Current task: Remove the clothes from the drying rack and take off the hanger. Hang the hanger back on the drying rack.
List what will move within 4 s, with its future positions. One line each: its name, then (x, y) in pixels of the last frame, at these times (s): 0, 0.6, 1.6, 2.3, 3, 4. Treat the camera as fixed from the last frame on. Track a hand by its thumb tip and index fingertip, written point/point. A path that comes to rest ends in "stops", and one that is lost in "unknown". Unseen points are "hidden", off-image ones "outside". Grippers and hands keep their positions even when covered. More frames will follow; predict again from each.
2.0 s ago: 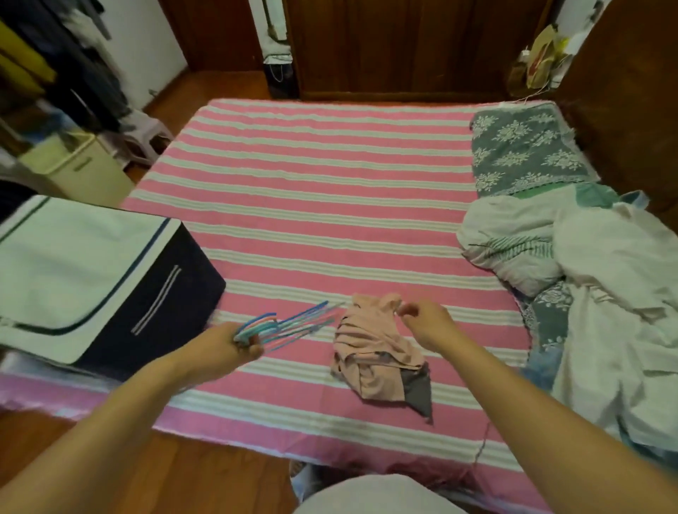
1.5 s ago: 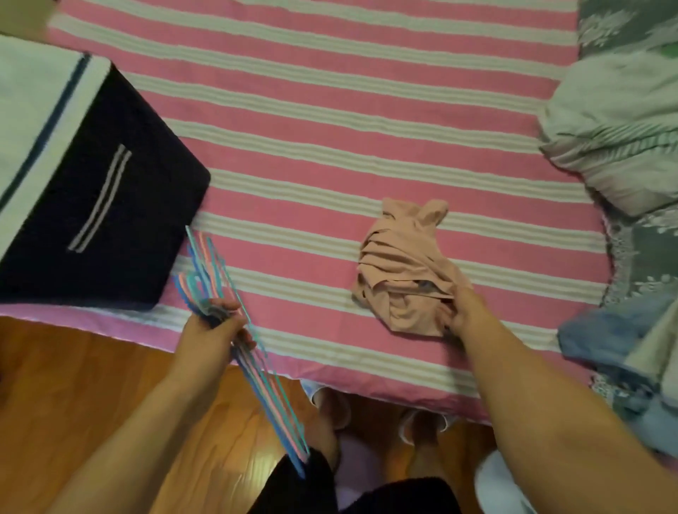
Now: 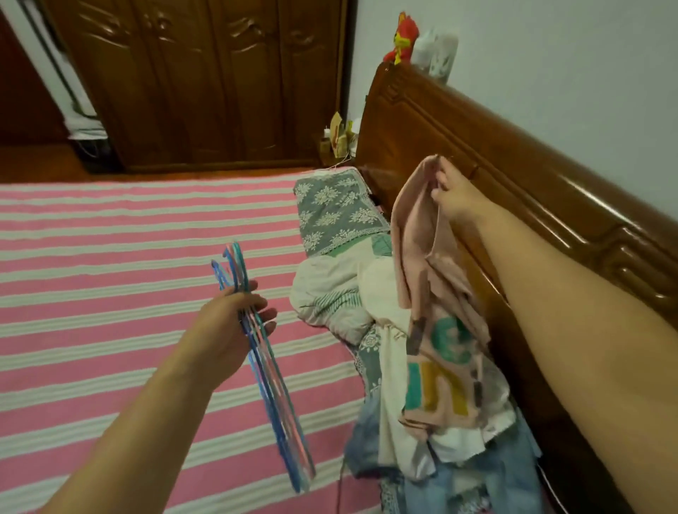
pink printed T-shirt: (440, 307) (372, 362) hidden hidden hidden hidden
bunch of mostly blue hangers: (265, 366) (189, 484) hidden hidden hidden hidden
left hand: (258, 302)/(260, 289) (122, 446)/(136, 426) unknown
right hand: (433, 191)/(431, 165) (160, 499)/(151, 509) unknown

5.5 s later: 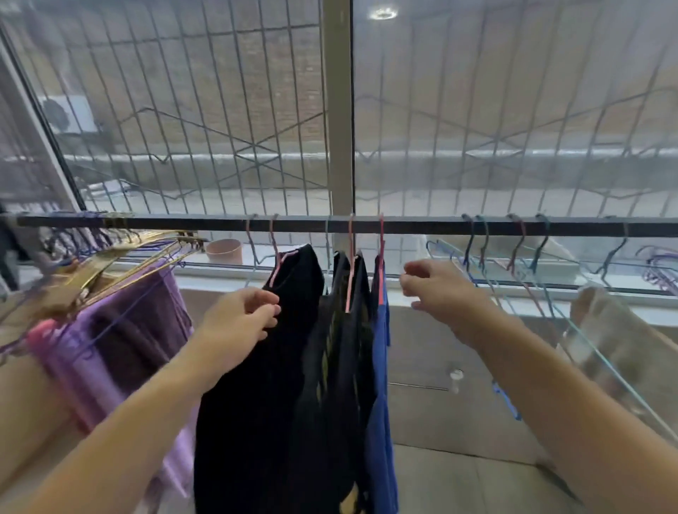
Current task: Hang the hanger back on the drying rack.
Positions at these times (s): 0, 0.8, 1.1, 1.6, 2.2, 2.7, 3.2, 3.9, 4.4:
bunch of pink and teal hangers: (334, 265) (303, 265) (294, 268) (296, 260) (305, 370) outside hidden hidden hidden
blue T-shirt: (380, 403) (352, 409) (330, 395) (357, 411) (419, 492) outside outside hidden hidden
black T-shirt with golden-yellow print: (352, 397) (280, 398) (267, 382) (280, 384) (343, 498) outside hidden hidden hidden
black T-shirt with yellow smiley and lettering: (321, 397) (267, 397) (257, 381) (263, 384) hidden hidden hidden hidden hidden
bunch of plain black shirts: (260, 397) (213, 384) (228, 380) (232, 371) (277, 502) outside hidden hidden hidden
left hand: (268, 309)/(279, 304) (240, 282)/(248, 288) (276, 285)/(286, 288) (198, 311)/(210, 312) (196, 467)/(216, 457) outside unknown
right hand: (401, 279)/(396, 278) (326, 284)/(317, 274) (290, 279)/(280, 273) (262, 273)/(269, 274) (287, 412)/(286, 397) outside unknown

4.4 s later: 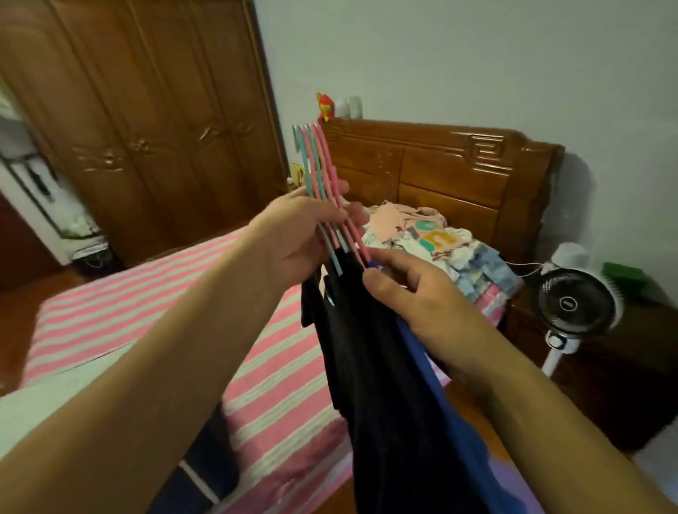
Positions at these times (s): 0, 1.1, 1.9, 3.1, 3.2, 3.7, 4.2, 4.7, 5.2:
bunch of pink and teal hangers: (331, 212) (275, 270) (272, 288) (265, 339) (261, 347) (291, 322) (338, 258) (338, 243) (313, 259)
blue T-shirt: (456, 413) (341, 305) (336, 307) (356, 350) (353, 359) (379, 326) (437, 205) (419, 203) (405, 227)
black T-shirt with golden-yellow print: (418, 419) (337, 304) (332, 308) (291, 330) (289, 338) (311, 316) (367, 279) (373, 257) (359, 266)
bunch of plain black shirts: (376, 408) (322, 312) (319, 319) (288, 361) (285, 371) (312, 355) (354, 289) (363, 269) (349, 282)
left hand: (345, 220)/(348, 192) (287, 273)/(276, 262) (278, 281)/(275, 277) (273, 337)/(272, 342) (265, 347)/(265, 347) (289, 315)/(285, 306) (332, 252)/(329, 244) (337, 240)/(335, 233) (319, 256)/(316, 252)
right hand: (366, 273)/(358, 250) (315, 288)/(318, 288) (323, 280)/(330, 281) (308, 327)/(297, 324) (325, 315)/(318, 310) (387, 239)/(381, 243) (433, 104)/(428, 103) (393, 135)/(394, 124) (338, 273)/(335, 276)

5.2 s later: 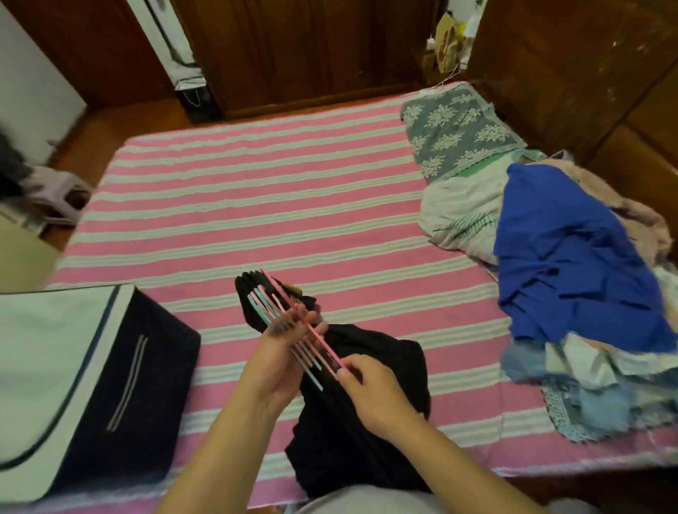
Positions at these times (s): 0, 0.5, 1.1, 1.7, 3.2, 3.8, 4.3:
bunch of pink and teal hangers: (295, 329) (237, 355) (239, 348) (244, 344) (155, 423) (250, 367) (369, 299)
black T-shirt with golden-yellow print: (376, 392) (339, 394) (352, 395) (349, 391) (358, 395) (400, 397) outside
black T-shirt with yellow smiley and lettering: hidden hidden hidden hidden (206, 429) (277, 411) (415, 401)
bunch of plain black shirts: (328, 435) (281, 465) (284, 455) (301, 439) hidden (221, 461) (371, 397)
left hand: (312, 326)/(310, 311) (245, 343)/(241, 335) (240, 322)/(254, 324) (228, 313)/(234, 319) (161, 415)/(169, 409) (259, 334)/(256, 321) (372, 286)/(368, 267)
right hand: (336, 369)/(331, 367) (301, 398)/(299, 386) (308, 389)/(296, 377) (390, 410)/(388, 413) (285, 424)/(326, 425) (488, 356)/(504, 345) outside

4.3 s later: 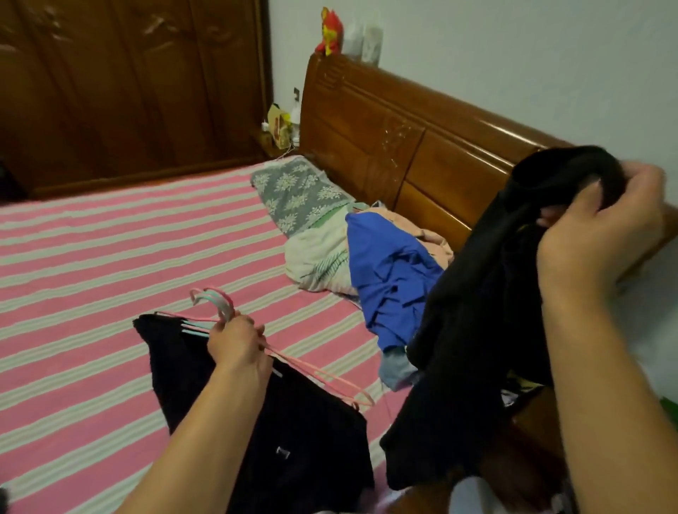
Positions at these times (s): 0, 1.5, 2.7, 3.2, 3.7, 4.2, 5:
bunch of pink and teal hangers: (249, 341) (199, 437) (191, 445) outside outside outside outside
black T-shirt with golden-yellow print: (487, 329) (404, 279) stops
black T-shirt with yellow smiley and lettering: (312, 424) (275, 474) (263, 449) (234, 499) outside (251, 498) (307, 470)
bunch of plain black shirts: (270, 440) outside outside outside outside outside outside
left hand: (249, 327)/(242, 312) (189, 418)/(188, 416) (141, 379)/(139, 405) outside (115, 494)/(130, 474) outside/(133, 481) outside
right hand: (602, 178)/(606, 168) (267, 452)/(265, 444) (324, 468)/(327, 470) (221, 407)/(199, 406) (162, 462)/(133, 456) (256, 400)/(252, 403) (318, 459)/(326, 465)

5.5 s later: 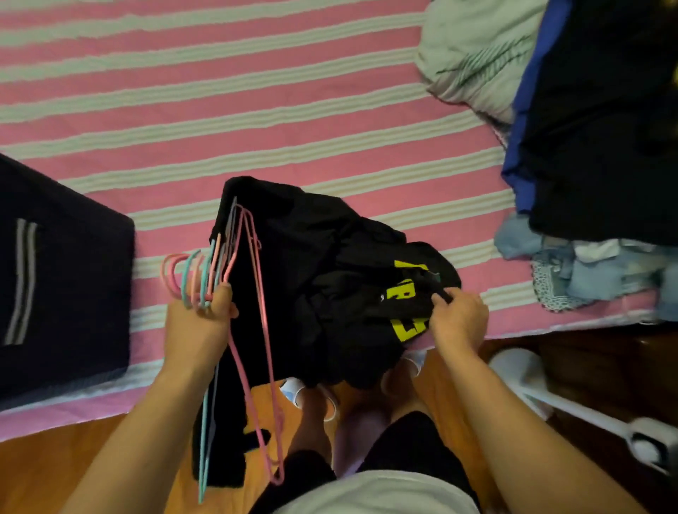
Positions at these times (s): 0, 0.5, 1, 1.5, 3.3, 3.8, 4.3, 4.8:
bunch of pink and teal hangers: (231, 318) (428, 161) (555, 49) (451, 31) (341, 201) (294, 262) (227, 284) (267, 319)
black T-shirt with yellow smiley and lettering: (376, 302) (640, 216) outside (664, 125) stops
bunch of plain black shirts: (233, 366) (377, 278) (533, 208) (540, 258) (428, 335) (333, 294) (321, 315) (367, 331)
left hand: (226, 291)/(234, 311) (425, 93)/(427, 92) (538, 2)/outside outside (281, 173)/(253, 162) (237, 185)/(243, 206) (190, 214)/(195, 227) (277, 328)/(257, 329)

